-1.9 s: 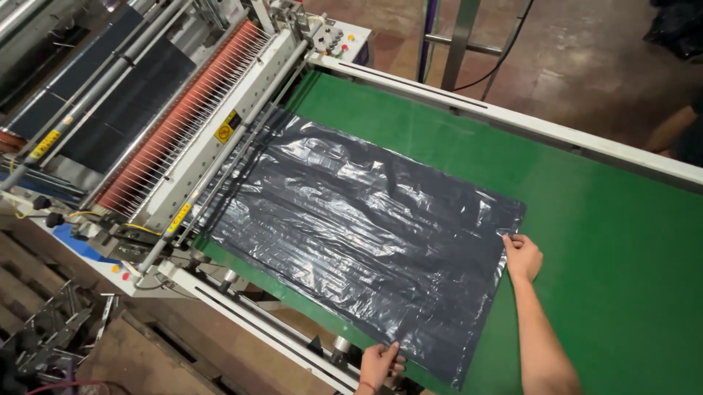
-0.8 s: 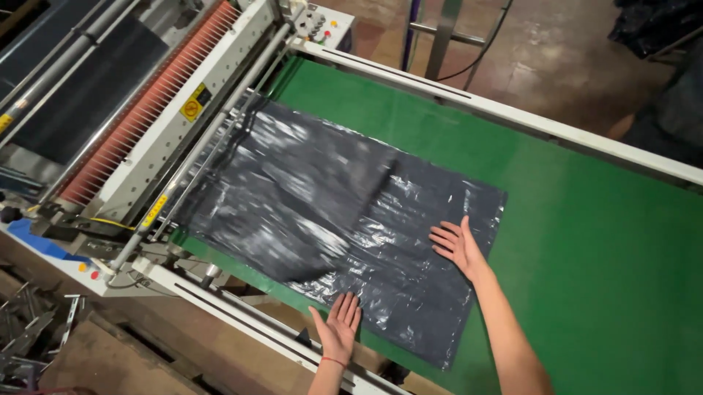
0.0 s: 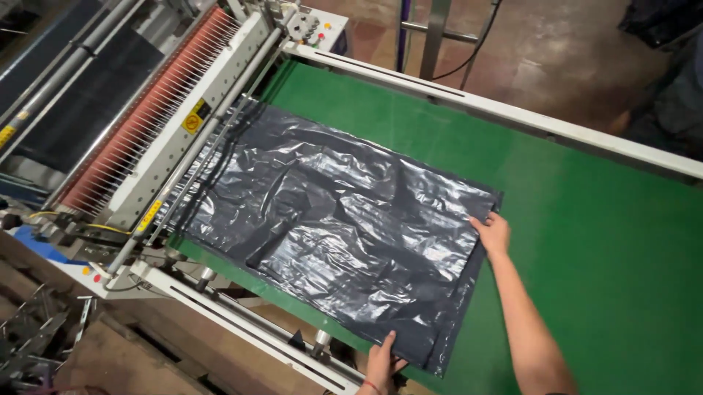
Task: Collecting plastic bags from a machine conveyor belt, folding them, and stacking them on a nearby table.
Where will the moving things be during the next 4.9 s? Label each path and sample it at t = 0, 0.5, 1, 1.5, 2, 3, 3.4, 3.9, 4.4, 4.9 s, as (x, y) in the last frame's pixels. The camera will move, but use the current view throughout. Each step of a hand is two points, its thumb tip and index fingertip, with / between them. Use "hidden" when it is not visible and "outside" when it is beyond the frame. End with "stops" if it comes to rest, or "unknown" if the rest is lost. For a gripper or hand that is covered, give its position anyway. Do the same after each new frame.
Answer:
left hand: (393, 331)/(397, 337) (398, 341)/(393, 357) (322, 331)/(353, 331) (306, 331)/(344, 317) (389, 331)/(380, 345) (388, 337)/(390, 358) (332, 326)/(361, 334) (331, 321)/(350, 325) (379, 333)/(372, 346) (372, 332)/(375, 346)
right hand: (469, 218)/(481, 214) (473, 206)/(492, 200) (429, 245)/(425, 244) (444, 239)/(421, 240) (466, 216)/(467, 215) (486, 216)/(503, 221) (433, 239)/(433, 242) (465, 219)/(450, 220) (473, 215)/(477, 212) (478, 216)/(501, 216)

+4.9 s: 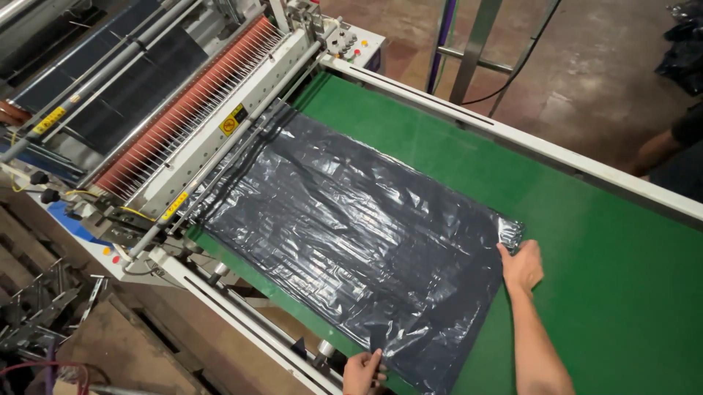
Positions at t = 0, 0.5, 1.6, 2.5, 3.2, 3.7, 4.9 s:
black plastic bag: hidden hidden (334, 218) (356, 246) (400, 267) hidden hidden
left hand: (379, 349)/(381, 364) (351, 338)/(374, 348) (388, 348)/(391, 357) (402, 366)/(404, 382) (325, 334)/(359, 334) (362, 335)/(383, 356) (377, 356)/(388, 374)
right hand: (499, 244)/(522, 247) (457, 263)/(460, 263) (480, 240)/(483, 241) (503, 242)/(527, 237) (459, 262)/(453, 260) (533, 250)/(500, 247) (487, 248)/(495, 258)

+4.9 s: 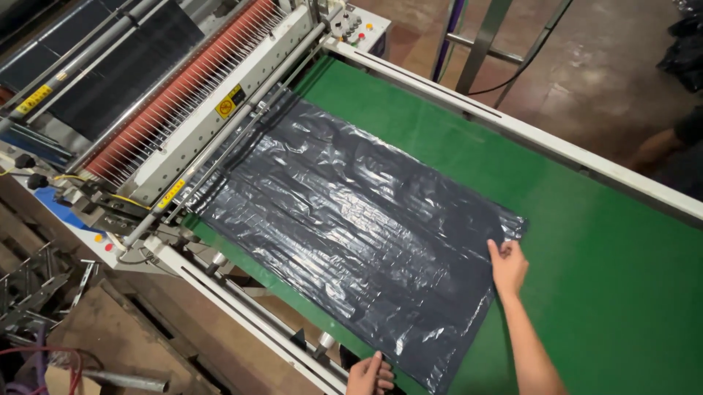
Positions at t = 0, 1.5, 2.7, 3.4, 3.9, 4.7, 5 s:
stack of black plastic bags: (354, 236) (434, 274) outside outside outside hidden hidden
left hand: (379, 349)/(390, 366) (415, 351)/(420, 358) outside outside outside (362, 300)/(358, 309) (366, 309)/(358, 325)
right hand: (491, 242)/(499, 252) outside outside outside unknown

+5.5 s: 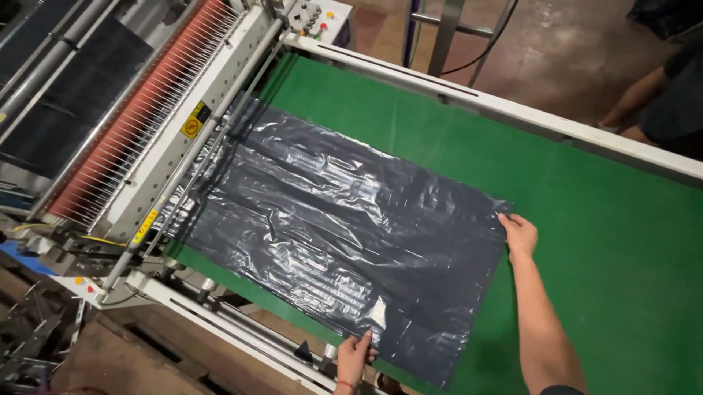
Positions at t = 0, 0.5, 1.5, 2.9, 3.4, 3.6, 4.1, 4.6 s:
left hand: (370, 331)/(367, 346) (366, 333)/(362, 351) (388, 339)/(389, 353) (399, 338)/(392, 316) (403, 373)/(395, 348) (412, 390)/(409, 367) (415, 377)/(412, 368) (426, 367)/(420, 356)
right hand: (499, 215)/(510, 215) (500, 212)/(510, 216) (499, 221)/(491, 222) (447, 246)/(455, 232) (476, 246)/(459, 243) (471, 245)/(479, 232) (481, 218)/(484, 206) (484, 211)/(507, 198)

